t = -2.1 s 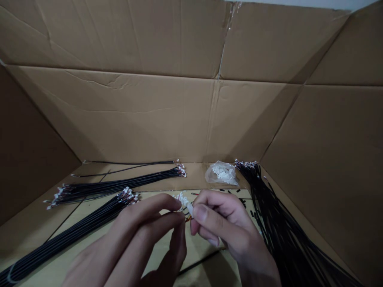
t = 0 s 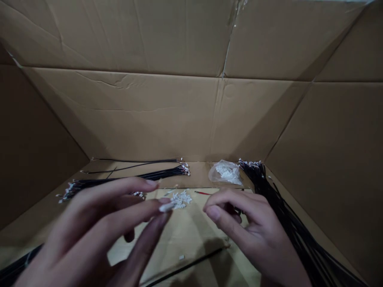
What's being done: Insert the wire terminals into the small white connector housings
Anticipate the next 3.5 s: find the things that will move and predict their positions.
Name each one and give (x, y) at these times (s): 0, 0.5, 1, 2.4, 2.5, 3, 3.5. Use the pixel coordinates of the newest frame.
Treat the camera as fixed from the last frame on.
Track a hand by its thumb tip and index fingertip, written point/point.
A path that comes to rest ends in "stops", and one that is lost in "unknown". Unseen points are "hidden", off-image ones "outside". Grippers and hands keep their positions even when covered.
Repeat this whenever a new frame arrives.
black cable with colored wire ends: hidden hidden (197, 207) (149, 233) (149, 233) (156, 238) (164, 240)
small white connector housing: hidden (219, 218) (212, 208) (194, 232) (194, 232) (206, 241) (211, 255)
right hand: (202, 206)/(210, 227) (209, 212)/(219, 248) (208, 207)/(204, 230) (193, 236)/(183, 240) (194, 244)/(181, 243) (194, 204)/(200, 234) (194, 207)/(207, 242)

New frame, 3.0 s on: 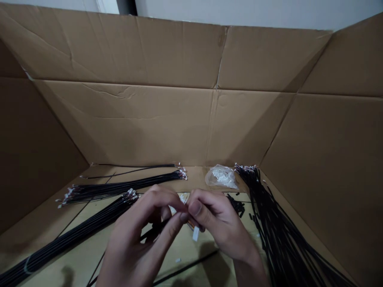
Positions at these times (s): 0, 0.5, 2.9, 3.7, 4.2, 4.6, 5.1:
black cable with colored wire ends: (153, 231) (159, 234) (191, 213) (153, 213) (148, 222) stops
small white connector housing: (196, 234) (200, 246) (199, 236) (188, 202) (189, 212) (187, 205) (188, 206)
left hand: (181, 208)/(183, 216) (191, 216)/(185, 228) unknown
right hand: (185, 202)/(192, 230) (186, 205)/(198, 237) (187, 191)/(198, 224) (189, 203)/(195, 235) (191, 210)/(191, 237) (183, 211)/(187, 231) (195, 193)/(189, 216)

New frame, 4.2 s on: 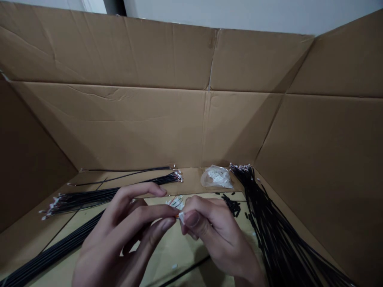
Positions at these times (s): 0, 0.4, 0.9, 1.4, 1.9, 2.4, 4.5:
black cable with colored wire ends: (138, 231) (139, 231) (139, 230) (143, 238) (140, 241) (136, 238) (126, 237)
small white connector housing: (182, 217) (180, 209) (181, 210) (190, 228) (186, 232) (182, 230) (174, 222)
left hand: (164, 216)/(174, 219) (164, 215)/(170, 215) (165, 213)/(169, 215) (167, 221)/(180, 227) (166, 224)/(177, 227) (162, 222)/(172, 227) (151, 219)/(164, 221)
right hand: (183, 215)/(184, 243) (176, 216)/(180, 237) (188, 197)/(182, 221) (177, 197)/(171, 209) (178, 203)/(176, 203) (175, 204)/(177, 206) (171, 230)/(171, 233)

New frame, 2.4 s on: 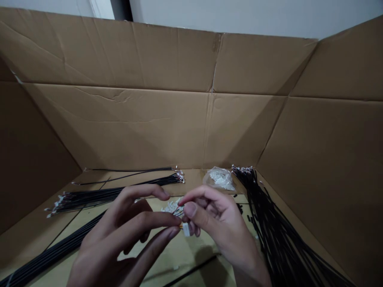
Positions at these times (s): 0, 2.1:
black cable with colored wire ends: (141, 237) (132, 235)
small white connector housing: (186, 230) (178, 222)
left hand: (166, 221)/(176, 227) (156, 218)/(169, 221)
right hand: (180, 204)/(181, 206) (173, 230)/(174, 234)

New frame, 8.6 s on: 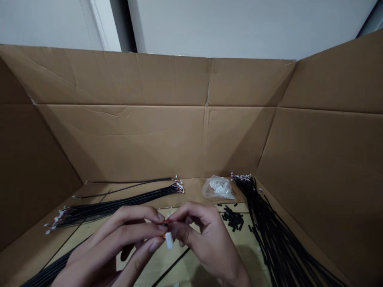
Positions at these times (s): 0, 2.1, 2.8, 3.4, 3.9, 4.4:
black cable with colored wire ends: (164, 224) (165, 227) (145, 233) (167, 222) (139, 232) (163, 199)
small white connector housing: (169, 240) (185, 223) (181, 219) (181, 216) (178, 214) (182, 200)
left hand: (153, 233)/(162, 236) (172, 226)/(180, 227) (158, 225)/(158, 214) (156, 223)/(167, 219) (158, 219)/(158, 212) (171, 194)/(169, 190)
right hand: (156, 227)/(164, 235) (183, 225)/(187, 230) (181, 213)/(183, 227) (179, 210)/(181, 227) (177, 211)/(179, 222) (175, 210)/(175, 195)

